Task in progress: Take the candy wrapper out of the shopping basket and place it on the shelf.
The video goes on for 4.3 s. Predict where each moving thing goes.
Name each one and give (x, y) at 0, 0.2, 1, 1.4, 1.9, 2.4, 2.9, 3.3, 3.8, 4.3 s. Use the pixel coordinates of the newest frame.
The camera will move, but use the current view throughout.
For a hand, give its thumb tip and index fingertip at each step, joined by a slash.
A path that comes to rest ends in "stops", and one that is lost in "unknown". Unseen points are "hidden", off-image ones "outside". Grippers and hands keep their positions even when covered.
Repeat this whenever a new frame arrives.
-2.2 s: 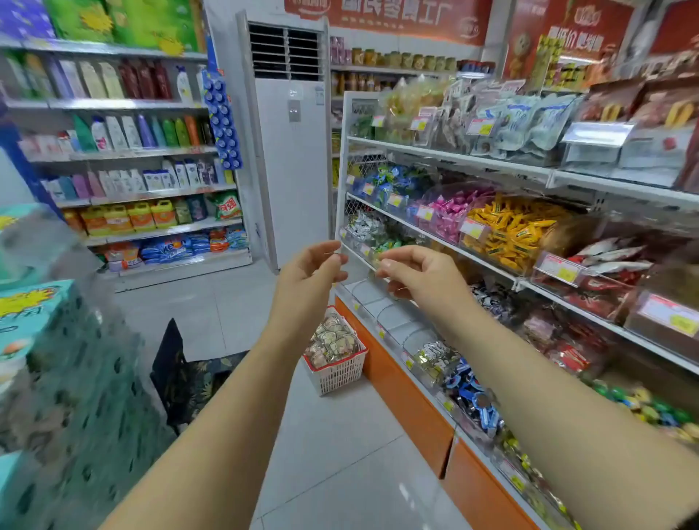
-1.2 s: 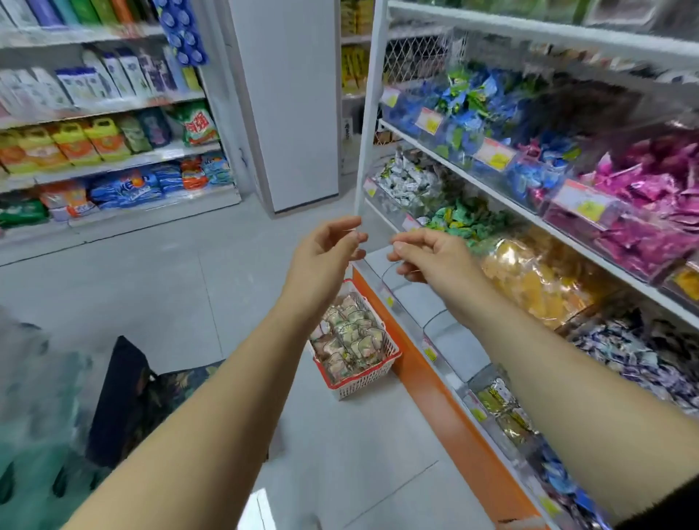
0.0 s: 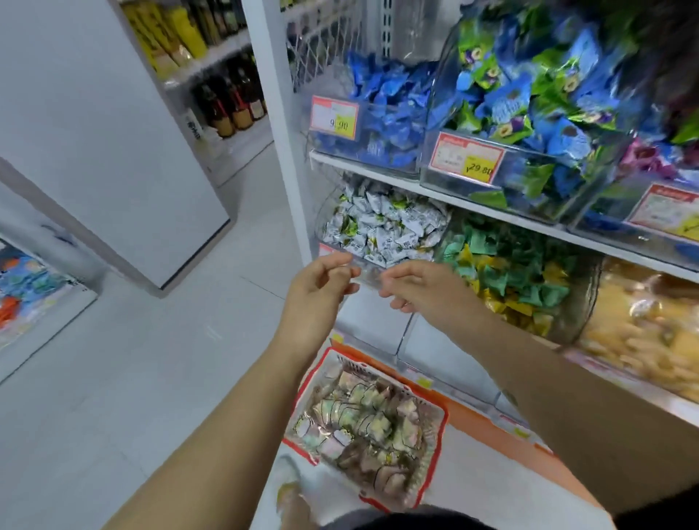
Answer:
cartoon marshmallow packet: hidden hidden hidden hidden (351, 423) (345, 399) (374, 414) (389, 426) (405, 435) (446, 413)
cartoon marshmallow packet: hidden hidden hidden hidden (367, 434) (379, 422) (391, 463) (384, 473) (403, 474) (445, 450)
left hand: (343, 272)/(353, 262) (324, 268)/(335, 260) (342, 374)/(347, 373) (358, 413)/(362, 409) (352, 413)/(356, 410) (334, 392)/(342, 392) (368, 416)/(380, 412) (387, 427)/(397, 428) (406, 451)/(421, 437) (438, 438)/(452, 410)
right hand: (381, 283)/(380, 282) (366, 276)/(363, 275) (358, 391)/(356, 393) (362, 422)/(366, 405) (369, 422)/(369, 420) (397, 411)/(396, 414) (414, 457)/(410, 466) (385, 464)/(381, 465) (405, 455)/(402, 449) (456, 444)/(491, 446)

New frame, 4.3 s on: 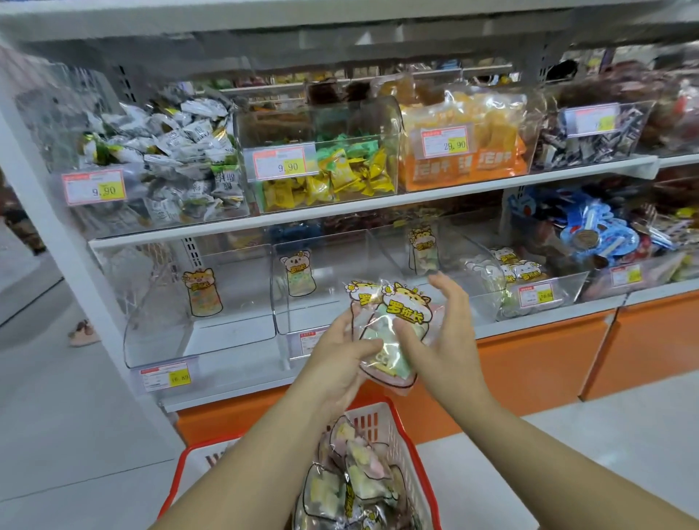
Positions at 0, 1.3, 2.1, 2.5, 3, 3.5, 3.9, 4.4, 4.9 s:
cartoon marshmallow packet: (394, 338) (400, 265) (395, 264) (397, 264) (395, 264) (399, 259) stops
cartoon marshmallow packet: hidden hidden hidden hidden hidden hidden hidden (362, 472) (377, 453)
left hand: (381, 353)/(372, 312) (396, 262)/(397, 253) (395, 261)/(399, 254) (395, 262)/(400, 253) (396, 263)/(401, 254) (396, 265)/(395, 252) (357, 380)/(367, 375) (345, 482)/(340, 463) (357, 477)/(348, 464)
right hand: (399, 320)/(430, 285) (392, 268)/(408, 256) (399, 270)/(406, 262) (404, 264)/(418, 259) (405, 286)/(397, 277) (415, 281)/(399, 262) (392, 372)/(383, 371) (369, 509)/(356, 454) (388, 447)/(382, 457)

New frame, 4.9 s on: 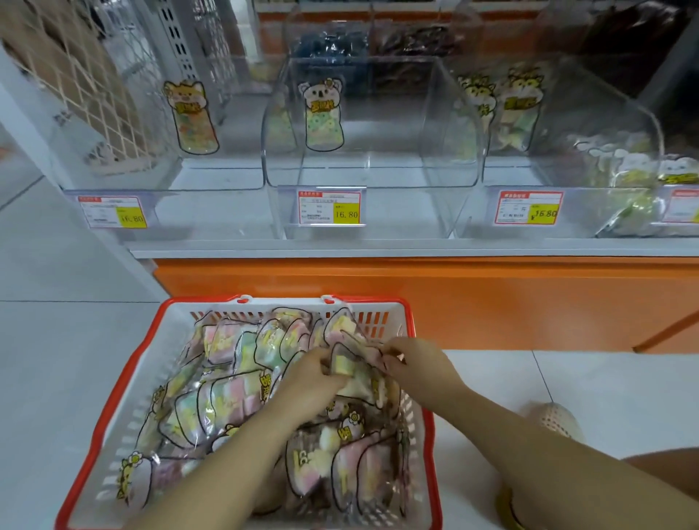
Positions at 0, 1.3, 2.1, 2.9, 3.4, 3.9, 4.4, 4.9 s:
cartoon marshmallow packet: (355, 377) (512, 223) hidden hidden hidden hidden hidden hidden
cartoon marshmallow packet: (377, 358) (573, 243) (623, 125) (517, 148) (509, 145) stops
left hand: (348, 378)/(341, 361) (533, 222)/(526, 217) (651, 132)/(577, 105) (514, 157)/(503, 141) (498, 151)/(473, 124) (498, 189)/(506, 164) (479, 197)/(482, 182) (478, 190)/(500, 169)
right hand: (391, 356)/(382, 364) (583, 255)/(628, 192) (624, 138)/(694, 62) (594, 145)/(586, 126) (587, 147)/(583, 129) (587, 147)/(581, 128) (583, 151)/(579, 134) (582, 154)/(577, 135)

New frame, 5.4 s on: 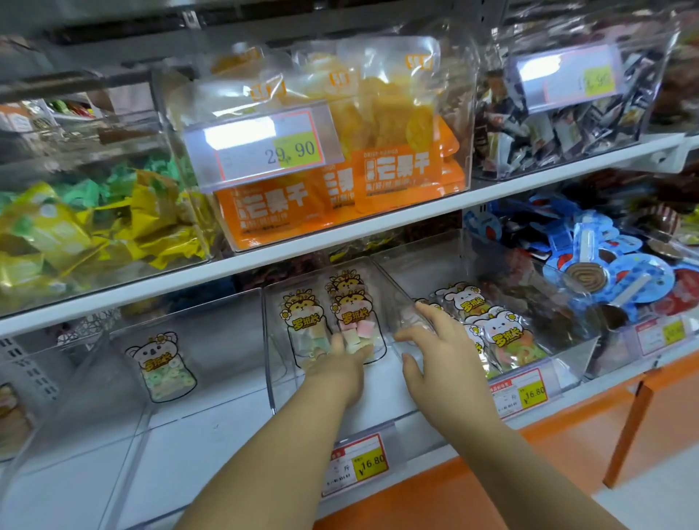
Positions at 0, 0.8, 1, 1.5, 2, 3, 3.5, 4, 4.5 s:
cartoon marshmallow packet: (358, 329) (368, 316) stops
cartoon marshmallow packet: hidden outside outside outside outside outside outside (351, 368) (320, 347)
left hand: (344, 385)/(369, 347) outside outside outside outside outside outside (338, 397)/(318, 318) (305, 386)/(281, 332)
right hand: (406, 364)/(397, 347) outside outside outside outside outside outside (347, 390)/(365, 333) (314, 364)/(330, 350)

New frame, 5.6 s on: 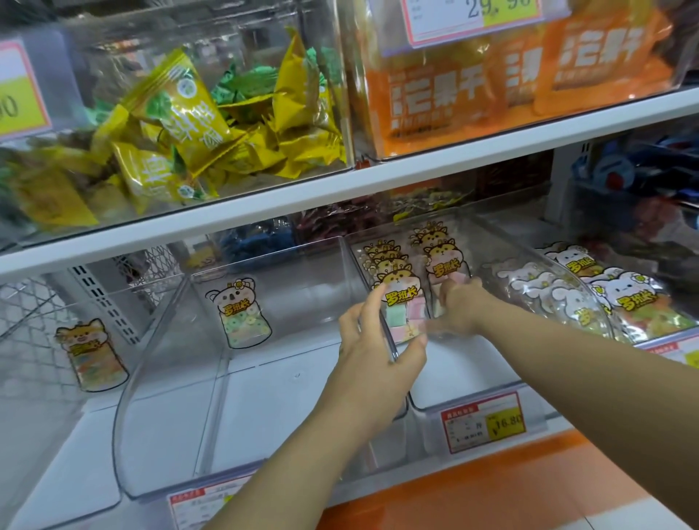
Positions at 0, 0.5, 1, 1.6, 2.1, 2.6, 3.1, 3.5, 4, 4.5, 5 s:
cartoon marshmallow packet: (404, 309) (407, 305) (399, 293) (405, 303) stops
cartoon marshmallow packet: hidden hidden hidden hidden hidden outside outside outside outside outside (509, 316)
left hand: (420, 331)/(386, 280) (420, 331)/(384, 282) (429, 333)/(378, 281) (430, 341)/(370, 283) (376, 514)/(367, 436) outside outside outside outside outside (526, 347)/(475, 311)
right hand: (420, 332)/(447, 294) (412, 315)/(439, 307) (415, 298)/(434, 298) (418, 325)/(407, 275) (433, 454)/(411, 418) outside outside outside outside outside/(447, 498) (536, 327)/(526, 282)

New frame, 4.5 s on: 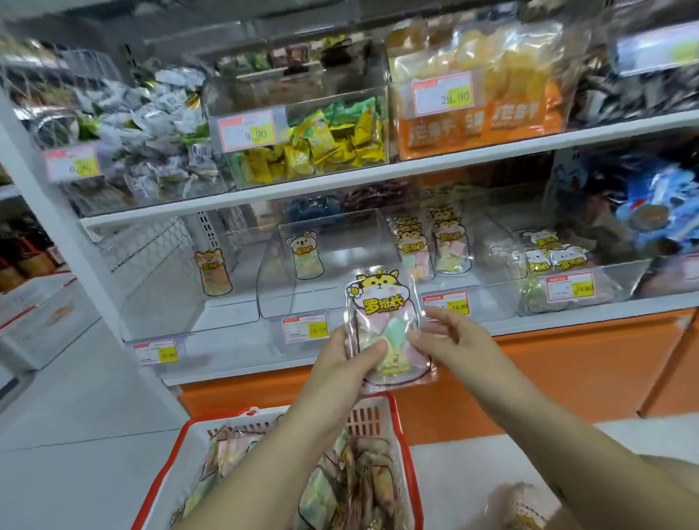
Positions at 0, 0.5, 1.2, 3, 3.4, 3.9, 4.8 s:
cartoon marshmallow packet: (386, 330) (458, 245) (454, 261) (450, 257) stops
left hand: (389, 343)/(384, 330) (466, 260)/(446, 246) (458, 268)/(443, 261) (449, 295)/(453, 277) (463, 287)/(463, 269) (339, 396)/(350, 381) (299, 505)/(291, 460)
right hand: (404, 332)/(413, 314) (473, 251)/(476, 232) (491, 265)/(491, 238) (480, 267)/(482, 246) (481, 276)/(480, 252) (383, 377)/(372, 366) (344, 501)/(308, 483)

